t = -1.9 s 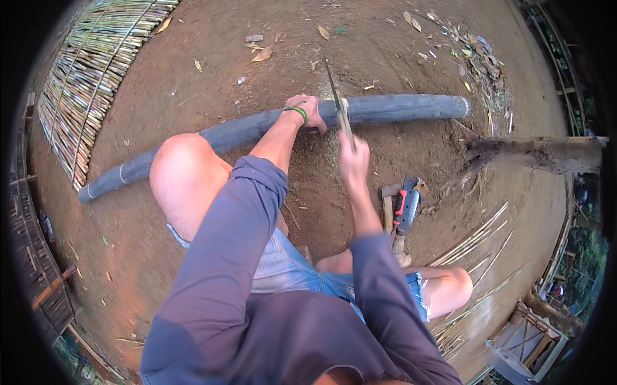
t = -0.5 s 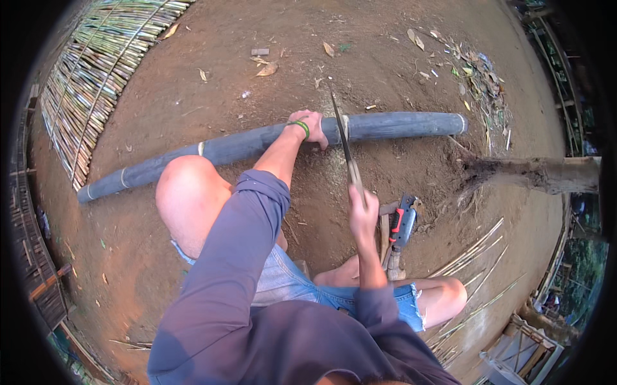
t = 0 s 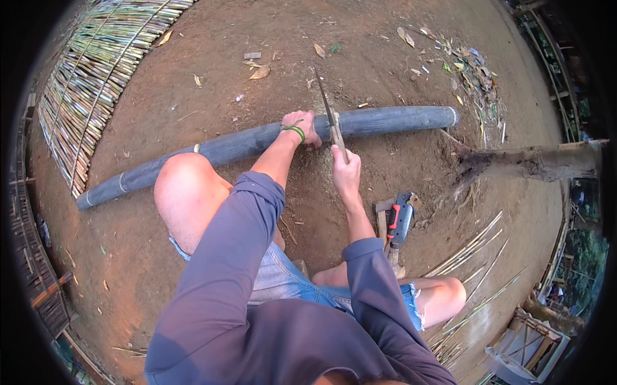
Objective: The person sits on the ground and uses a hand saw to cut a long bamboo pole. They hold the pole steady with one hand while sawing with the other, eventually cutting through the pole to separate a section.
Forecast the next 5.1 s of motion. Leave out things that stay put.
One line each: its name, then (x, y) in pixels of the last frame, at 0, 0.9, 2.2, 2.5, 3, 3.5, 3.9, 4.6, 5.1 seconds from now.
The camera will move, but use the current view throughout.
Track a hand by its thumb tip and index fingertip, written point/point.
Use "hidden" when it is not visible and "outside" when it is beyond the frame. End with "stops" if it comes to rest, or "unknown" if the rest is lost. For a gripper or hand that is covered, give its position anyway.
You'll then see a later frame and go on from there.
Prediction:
hand saw with wooden handle: (331, 120) (334, 113) (343, 164) (348, 200) (339, 168) (324, 130) (340, 138) (334, 140) (334, 140)
left hand: (317, 145)/(309, 122) (314, 142)/(309, 117) (318, 158)/(310, 132) (316, 158)/(309, 132) (315, 155)/(309, 130) (307, 143)/(299, 123) (309, 148)/(304, 126) stops
right hand: (336, 147)/(337, 164) (337, 151)/(335, 165) (350, 198)/(350, 214) (352, 234)/(351, 247) (338, 198)/(335, 205) (322, 159)/(327, 162) (326, 172)/(349, 166) (402, 322)/(402, 324) (504, 260)/(512, 248)

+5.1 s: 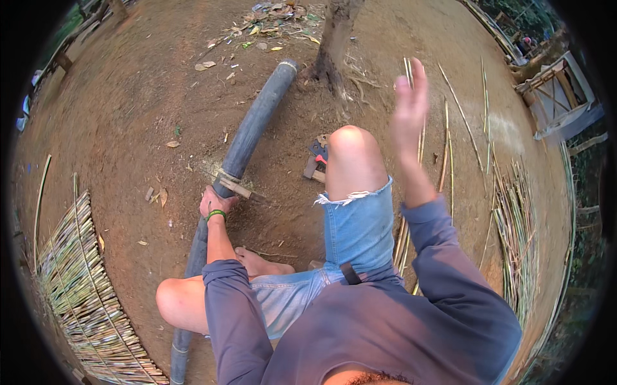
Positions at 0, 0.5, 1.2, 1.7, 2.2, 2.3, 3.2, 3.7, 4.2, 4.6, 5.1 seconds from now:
hand saw with wooden handle: (224, 181) (224, 181) (224, 181) (240, 183) (230, 180) (226, 179) (249, 184) (251, 186) (253, 189) (259, 196) (259, 196)
long thick dark bamboo pole: (202, 231) (205, 230) (210, 239) stops
left hand: (235, 200)/(214, 192) (238, 201)/(216, 193) (241, 198)/(218, 189) (239, 197)/(217, 187) (239, 203)/(217, 191) (239, 203)/(217, 192) (238, 187)/(216, 192) (233, 185)/(219, 193) (228, 185)/(221, 195) stops
right hand: (390, 89)/(393, 72) (287, 254)/(284, 244) (271, 207)/(265, 181) (270, 206)/(270, 192) (254, 198)/(258, 190) (248, 197)/(253, 189) (273, 191)/(284, 199) (276, 195)/(288, 203) (276, 199)/(287, 204) (279, 205)/(290, 209) (287, 208)/(298, 214)

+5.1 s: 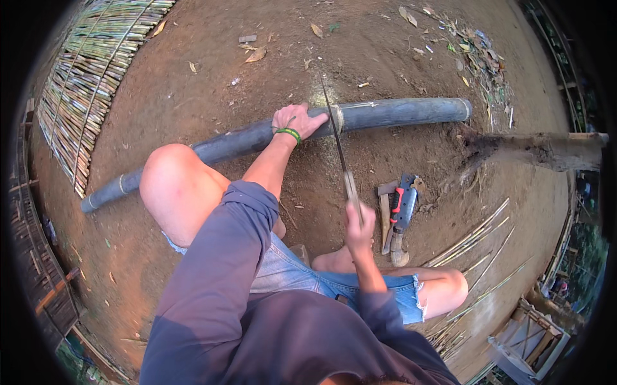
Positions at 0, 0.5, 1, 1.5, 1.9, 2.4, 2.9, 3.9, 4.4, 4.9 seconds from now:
hand saw with wooden handle: (345, 168) (334, 109) (339, 112) (338, 135) (339, 143) (347, 180) (338, 118) (337, 115) (339, 121) (335, 128)
left hand: (326, 118)/(305, 115) (325, 136)/(306, 115) (324, 139)/(308, 115) (321, 140)/(307, 117) (321, 141)/(305, 117) (315, 136)/(300, 112) (321, 138)/(309, 113) (322, 139)/(311, 110) (321, 136)/(312, 110) (317, 135)/(308, 110)
right hand: (348, 201)/(347, 214) (338, 131)/(336, 145) (344, 147)/(343, 162) (345, 169)/(343, 183) (343, 179)/(340, 188) (345, 198)/(342, 205) (341, 152)/(340, 164) (340, 140)/(340, 156) (341, 157)/(341, 171) (336, 158)/(337, 174)

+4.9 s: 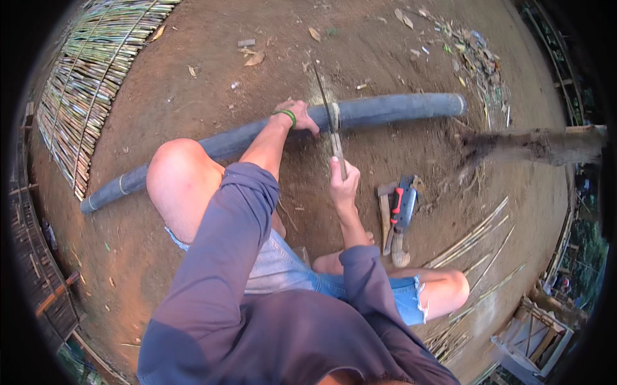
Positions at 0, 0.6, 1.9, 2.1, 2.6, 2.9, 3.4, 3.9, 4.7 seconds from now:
hand saw with wooden handle: (333, 130) (392, 101) (345, 159) (344, 165) (337, 142) (334, 125) (333, 125) (336, 141) (332, 116)
left hand: (315, 137)/(305, 113) (318, 141)/(309, 113) (325, 130)/(303, 114) (325, 127)/(307, 121) (324, 125)/(308, 121) (326, 125)/(311, 121) (327, 124)/(309, 121) (325, 125)/(308, 122) (324, 135)/(307, 121)
right hand: (335, 159)/(336, 175) (400, 155)/(387, 177) (349, 191)/(350, 203) (348, 195)/(351, 206) (341, 175)/(342, 189) (340, 160)/(342, 174) (335, 157)/(336, 168) (339, 175)/(340, 189) (337, 142)/(336, 157)

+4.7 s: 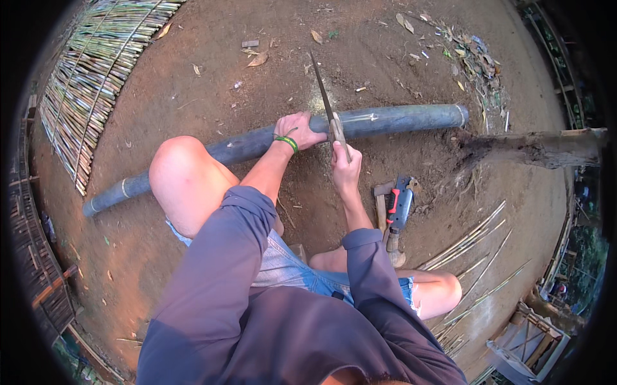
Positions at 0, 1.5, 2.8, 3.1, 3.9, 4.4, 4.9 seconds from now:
hand saw with wooden handle: (331, 117) (337, 160) (344, 183) (329, 125) (389, 119) (386, 131) (379, 133)
long thick dark bamboo pole: (258, 141) (254, 147) (255, 154) (261, 152) (249, 154) (248, 139) (262, 156)
left hand: (323, 135)/(307, 122) (313, 150)/(306, 127) (316, 152)/(309, 123) (318, 153)/(311, 126) (314, 155)/(303, 127) (308, 140)/(303, 110) (315, 154)/(309, 127)
right hand: (334, 142)/(334, 157) (342, 191)/(341, 203) (342, 198)/(339, 200) (331, 145)/(331, 155) (396, 168)/(391, 180) (391, 174)/(388, 187) (382, 170)/(380, 182)

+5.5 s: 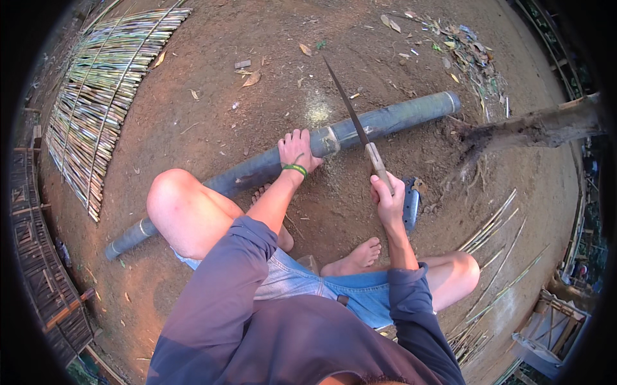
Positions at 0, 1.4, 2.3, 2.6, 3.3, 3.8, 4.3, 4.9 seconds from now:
hand saw with wooden handle: (364, 141) (334, 163) (324, 126) (335, 163) (340, 173) (323, 126) (328, 151) (382, 130)
left hand: (319, 161)/(305, 134) (315, 134)/(303, 134) (319, 151)/(302, 135) stops
right hand: (372, 177)/(374, 188) (343, 193)/(349, 205) (330, 146)/(332, 160) (342, 179)/(346, 193) (332, 167)/(335, 179) (332, 153)/(333, 162) (334, 175)/(339, 191) (396, 184)/(393, 195)

